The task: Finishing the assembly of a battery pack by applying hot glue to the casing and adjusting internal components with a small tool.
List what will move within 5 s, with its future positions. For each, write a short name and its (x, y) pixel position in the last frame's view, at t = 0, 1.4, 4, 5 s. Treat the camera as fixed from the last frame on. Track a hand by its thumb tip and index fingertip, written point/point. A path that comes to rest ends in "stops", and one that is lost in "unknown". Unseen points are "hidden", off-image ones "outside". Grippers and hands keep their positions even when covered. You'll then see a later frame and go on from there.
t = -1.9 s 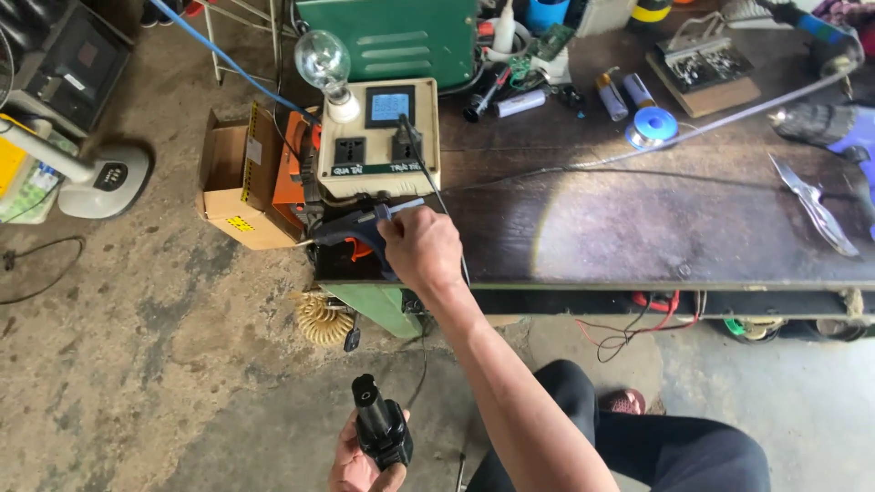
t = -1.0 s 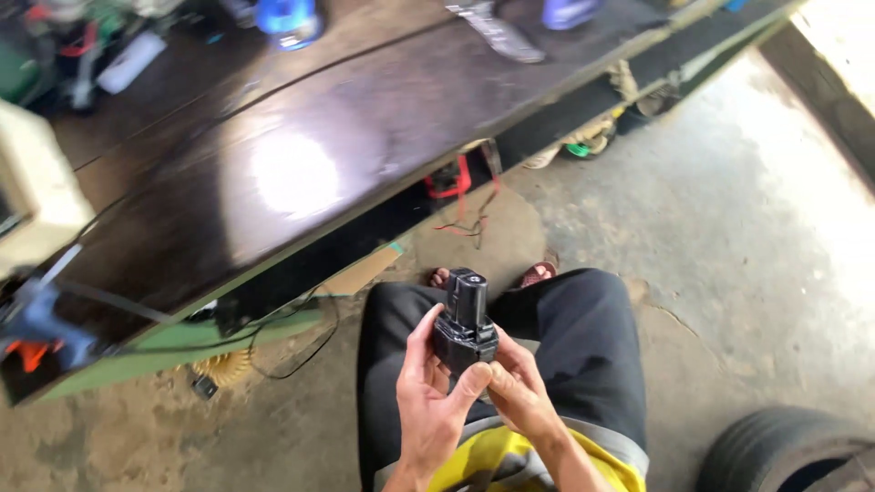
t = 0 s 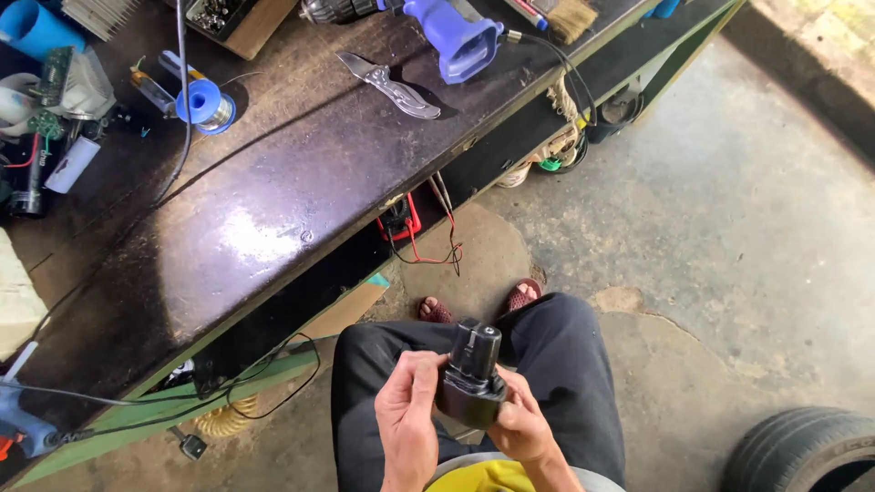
black drill battery pack: (472, 376) (350, 294) hidden hidden
left hand: (429, 362)/(453, 369) (300, 317)/(398, 280) unknown
right hand: (495, 406)/(453, 372) (336, 199)/(330, 197) outside outside

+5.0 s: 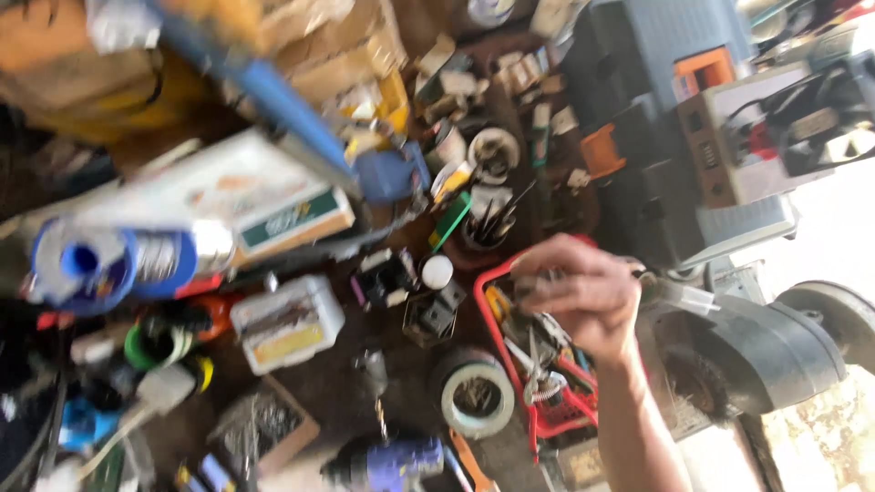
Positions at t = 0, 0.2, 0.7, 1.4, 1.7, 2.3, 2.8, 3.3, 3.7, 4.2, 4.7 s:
small piece of sandpaper: (536, 288) (383, 477) outside outside outside outside outside outside outside stops
right hand: (533, 302)/(518, 319) (398, 481)/(390, 490) outside outside outside outside outside outside outside outside outside

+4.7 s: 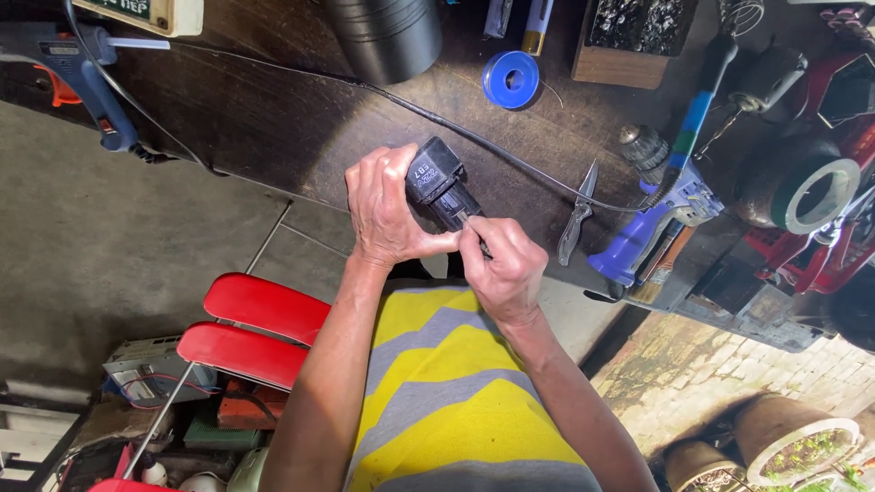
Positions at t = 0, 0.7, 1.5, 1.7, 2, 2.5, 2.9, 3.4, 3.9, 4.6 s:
small piece of sandpaper: (466, 219) (460, 213) (461, 214) (460, 215) (461, 215) (461, 216) (487, 228) (462, 217) stops
right hand: (469, 224)/(467, 223) (469, 230)/(462, 216) (469, 229)/(464, 214) (468, 231)/(461, 216) (468, 230)/(462, 217) (468, 231)/(460, 219) (491, 233)/(490, 226) (469, 218)/(471, 214) (465, 215)/(476, 202) (463, 217)/(465, 202)

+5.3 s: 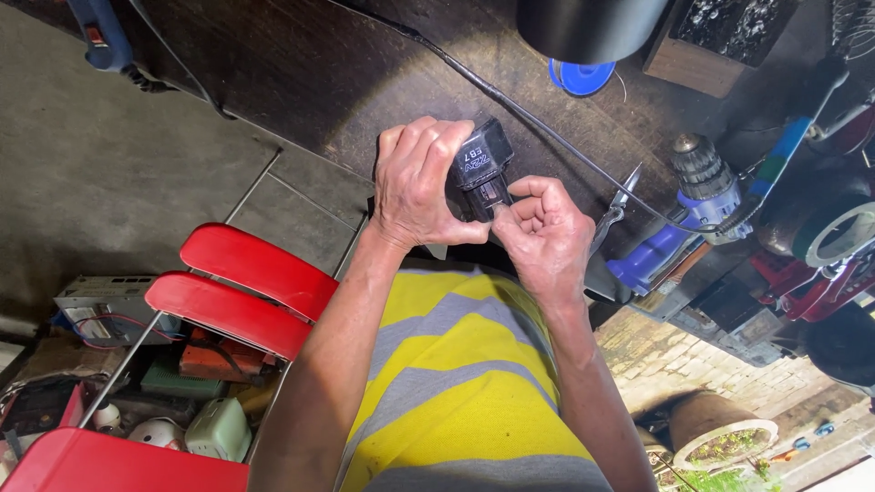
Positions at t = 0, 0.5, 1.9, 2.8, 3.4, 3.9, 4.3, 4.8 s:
small piece of sandpaper: (499, 208) (500, 206) (499, 206) (497, 207) (498, 206) (497, 208) (542, 221) (502, 210)
right hand: (505, 211)/(512, 189) (504, 208)/(512, 184) (503, 213)/(514, 185) (503, 210)/(518, 181) (505, 209)/(519, 182) (505, 209)/(519, 183) (541, 227)/(565, 212) (501, 220)/(503, 214)

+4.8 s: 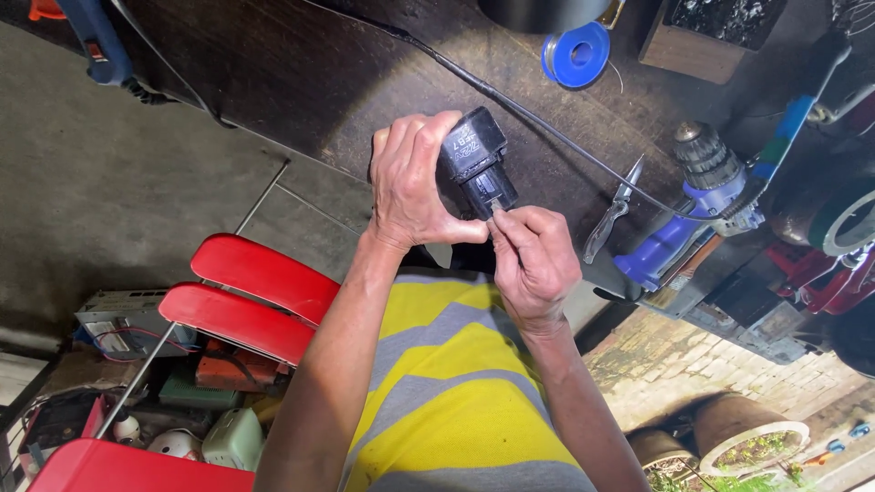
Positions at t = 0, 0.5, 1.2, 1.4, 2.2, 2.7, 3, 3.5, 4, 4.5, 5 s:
small piece of sandpaper: (496, 206) (494, 204) (494, 204) (493, 205) (495, 202) (495, 201) (494, 202) (494, 202) (513, 223) (545, 240) (492, 210)
right hand: (496, 216)/(498, 210) (498, 229)/(494, 209) (500, 235)/(497, 204) (501, 235)/(496, 203) (502, 241)/(496, 206) (503, 238)/(497, 203) (503, 238)/(497, 204) (504, 238)/(497, 203) (521, 254)/(512, 221) (554, 274)/(547, 242) (500, 235)/(498, 215)

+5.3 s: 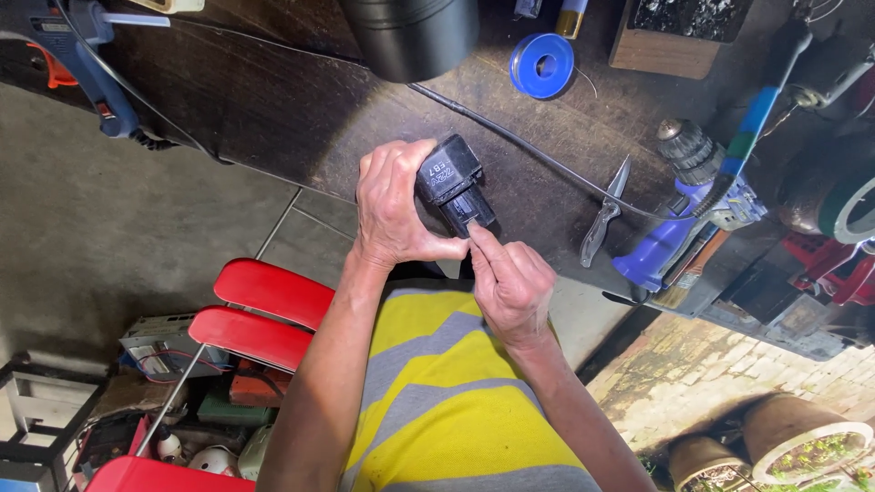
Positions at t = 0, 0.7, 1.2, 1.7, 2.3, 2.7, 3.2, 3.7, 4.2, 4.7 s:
small piece of sandpaper: (473, 224) (471, 223) (474, 222) (477, 219) (479, 221) (476, 223) (475, 217) (473, 216) (477, 222) (524, 220)
right hand: (477, 242)/(472, 225) (479, 243)/(473, 219) (477, 245)/(473, 222) (483, 247)/(477, 223) (486, 245)/(479, 228) (478, 245)/(475, 221) (480, 243)/(475, 215) (481, 241)/(475, 215) (481, 246)/(475, 221) (523, 251)/(525, 228)

